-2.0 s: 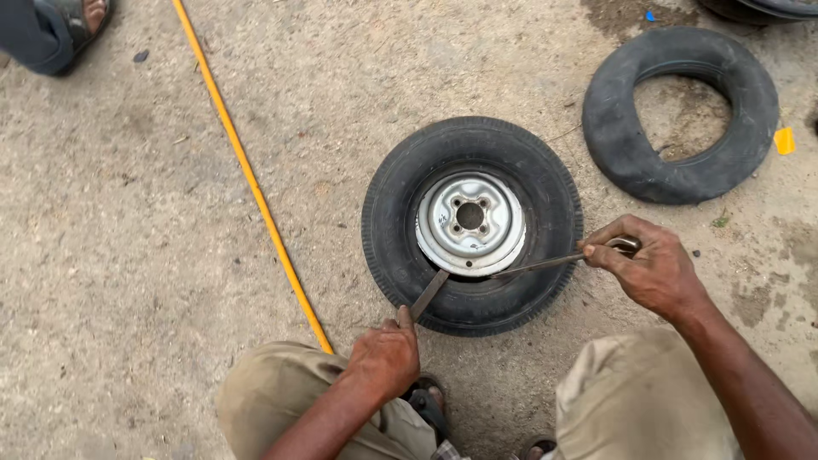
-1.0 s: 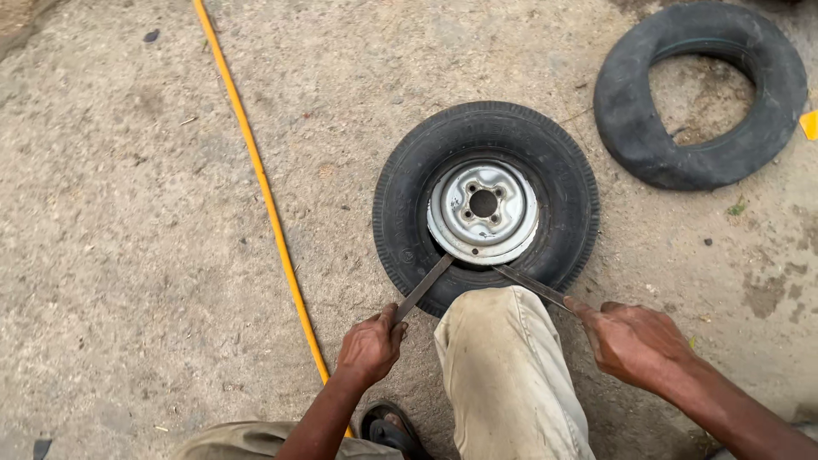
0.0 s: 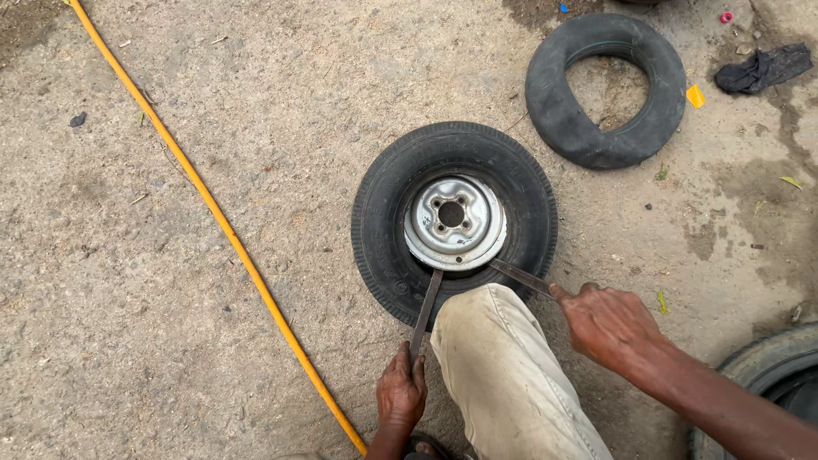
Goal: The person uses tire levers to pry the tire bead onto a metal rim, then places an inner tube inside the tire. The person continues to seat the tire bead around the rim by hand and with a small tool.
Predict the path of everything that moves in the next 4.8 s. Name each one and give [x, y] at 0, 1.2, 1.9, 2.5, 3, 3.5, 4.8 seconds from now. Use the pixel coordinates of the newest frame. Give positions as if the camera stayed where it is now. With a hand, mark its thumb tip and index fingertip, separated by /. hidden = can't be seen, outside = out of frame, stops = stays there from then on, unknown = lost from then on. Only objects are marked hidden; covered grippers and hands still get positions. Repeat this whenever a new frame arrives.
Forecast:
dark flat tire lever: [423, 322] [423, 327] [426, 326] [432, 323] [408, 305] [397, 313] [378, 319]
shiny steel tire lever: [530, 281] [539, 284] [552, 278] [544, 274] [515, 263] [511, 261] [499, 258]
left hand: [418, 359]/[405, 340] [420, 369]/[407, 358] [425, 368]/[417, 366] [432, 366]/[410, 353] [390, 340]/[370, 338] [385, 346]/[363, 370] [360, 352]/[356, 364]
right hand: [582, 306]/[555, 287] [582, 336]/[561, 299] [596, 310]/[592, 297] [568, 298]/[577, 297] [558, 304]/[560, 297] [564, 294]/[561, 303] [572, 213]/[574, 206]

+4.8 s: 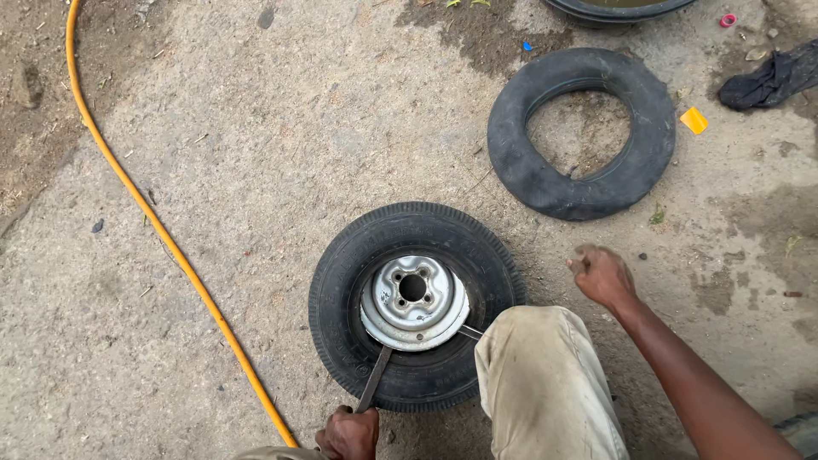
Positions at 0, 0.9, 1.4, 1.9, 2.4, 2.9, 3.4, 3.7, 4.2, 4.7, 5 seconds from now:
dark flat tire lever: [371, 386] [378, 379] [382, 364] [351, 422] stops
black rubber inner tube: [582, 133] [628, 84] [491, 203] [499, 210] [424, 256] [431, 291] stops
left hand: [360, 416]/[358, 429] [371, 417]/[363, 412] [375, 387]/[349, 371] [400, 263]/[390, 262] [234, 280]/[292, 260] [425, 383]/[419, 350] [440, 398]/[432, 361] [448, 408]/[431, 359] [444, 393]/[434, 351] [449, 406]/[429, 369] [446, 414]/[429, 416]
right hand: [567, 262]/[573, 251] [707, 35]/[700, 23] [591, 130]/[573, 139] [580, 177]/[571, 169] [461, 374]/[414, 381] [489, 385]/[457, 357] [483, 393]/[449, 358] [498, 396]/[456, 373] [474, 385]/[441, 352] [465, 390]/[441, 356] [474, 392]/[442, 359]

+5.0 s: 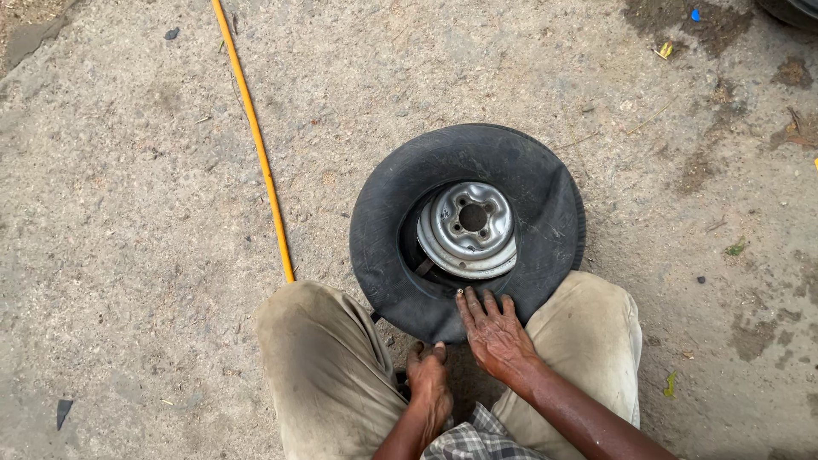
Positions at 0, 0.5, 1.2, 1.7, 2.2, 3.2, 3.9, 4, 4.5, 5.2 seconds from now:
black rubber inner tube: [465, 233] [466, 238] [466, 230] [465, 232] [466, 237] [480, 232] [484, 224] [484, 224] [490, 228] [502, 222]
left hand: [442, 342]/[423, 339] [449, 335]/[442, 338] [448, 300]/[437, 303] [449, 300]/[440, 300] [444, 301]/[444, 296] [466, 286]/[470, 280] [473, 275]/[475, 276] [473, 281]/[474, 275] [477, 282]/[482, 278] [472, 266]/[463, 259]
right hand: [480, 334]/[463, 294] [481, 351]/[461, 298] [456, 328]/[464, 282] [473, 326]/[468, 287] [467, 336]/[462, 302] [486, 271]/[492, 269] [479, 260]/[483, 265] [480, 262]/[483, 264] [524, 209]/[538, 191] [567, 173]/[612, 132]

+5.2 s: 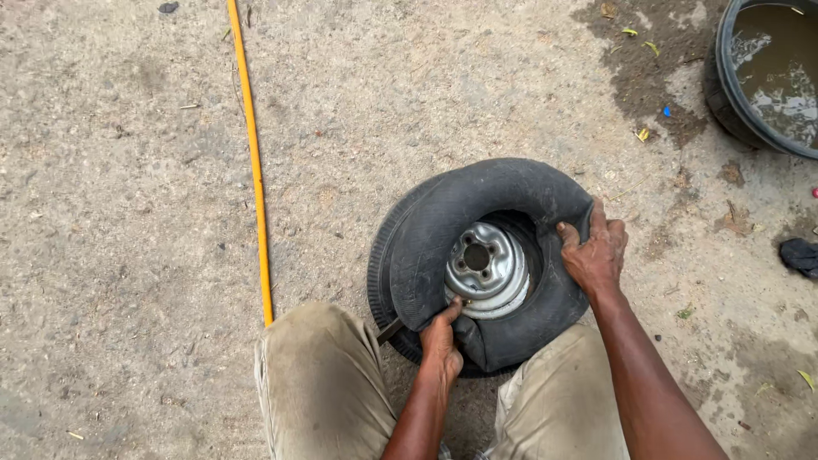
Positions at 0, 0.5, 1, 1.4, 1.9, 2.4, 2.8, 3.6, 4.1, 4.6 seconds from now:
dark flat tire lever: [389, 331] [389, 331] [389, 331] [389, 331] [389, 331] [389, 331] [395, 326] [393, 337] [373, 360] [673, 352]
shiny steel tire lever: hidden hidden hidden hidden [649, 384] [601, 338] [603, 373] stops
black rubber inner tube: [492, 263] [496, 259] [495, 256] [492, 253] [490, 252] [485, 253] [493, 256] [514, 256] [495, 266] [495, 266]
left hand: [458, 302]/[446, 294] [456, 296]/[450, 290] [455, 286]/[454, 285] [457, 285]/[452, 287] [453, 282]/[452, 283] [436, 301]/[421, 306] [378, 325]/[367, 316] [391, 342]/[372, 344] [344, 416]/[340, 425] [383, 372]/[353, 327]
right hand: [559, 226]/[601, 196] [622, 361]/[622, 363] [605, 399]/[613, 387] [616, 415]/[615, 413] [669, 425]/[662, 432] [598, 419]/[610, 418] [493, 315]/[495, 295] [452, 291]/[430, 274] [419, 379]/[414, 346] [645, 358]/[649, 344]

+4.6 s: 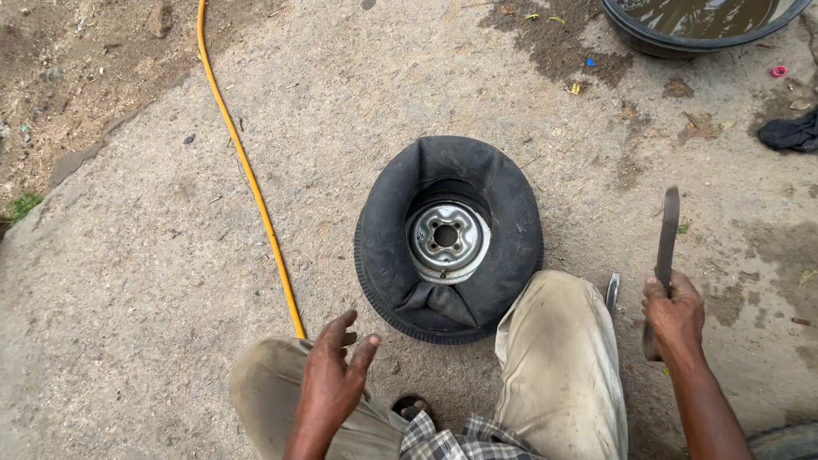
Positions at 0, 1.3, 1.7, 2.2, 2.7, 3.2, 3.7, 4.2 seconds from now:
dark flat tire lever: [663, 262] [653, 322] stops
black rubber inner tube: [450, 233] [450, 239] [454, 247] [452, 236] [452, 227] [482, 217] [486, 215] [459, 233]
left hand: [376, 340]/[350, 315] [416, 250]/[386, 217] [422, 266]/[387, 231] [424, 249]/[387, 214] [405, 238]/[376, 241] [448, 257]/[430, 221] [473, 255]/[453, 219] [417, 236]/[384, 213]
right hand: [647, 279]/[650, 266] [501, 267]/[539, 226] [510, 280]/[552, 244] [509, 262]/[552, 224] [437, 311]/[443, 254] [463, 289]/[472, 267] [466, 301]/[459, 266] [426, 326]/[395, 300]

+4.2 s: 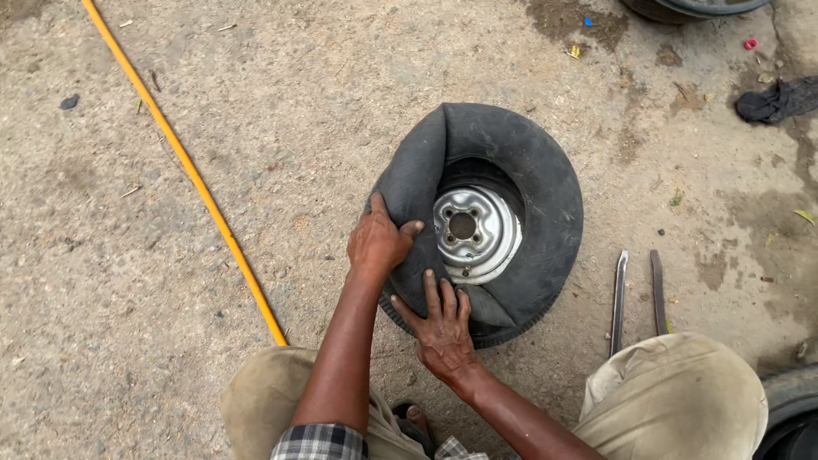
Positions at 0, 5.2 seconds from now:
black rubber inner tube: [479, 220] [460, 208]
left hand: [423, 224]/[376, 197] [456, 261]/[462, 234]
right hand: [434, 322]/[397, 298] outside

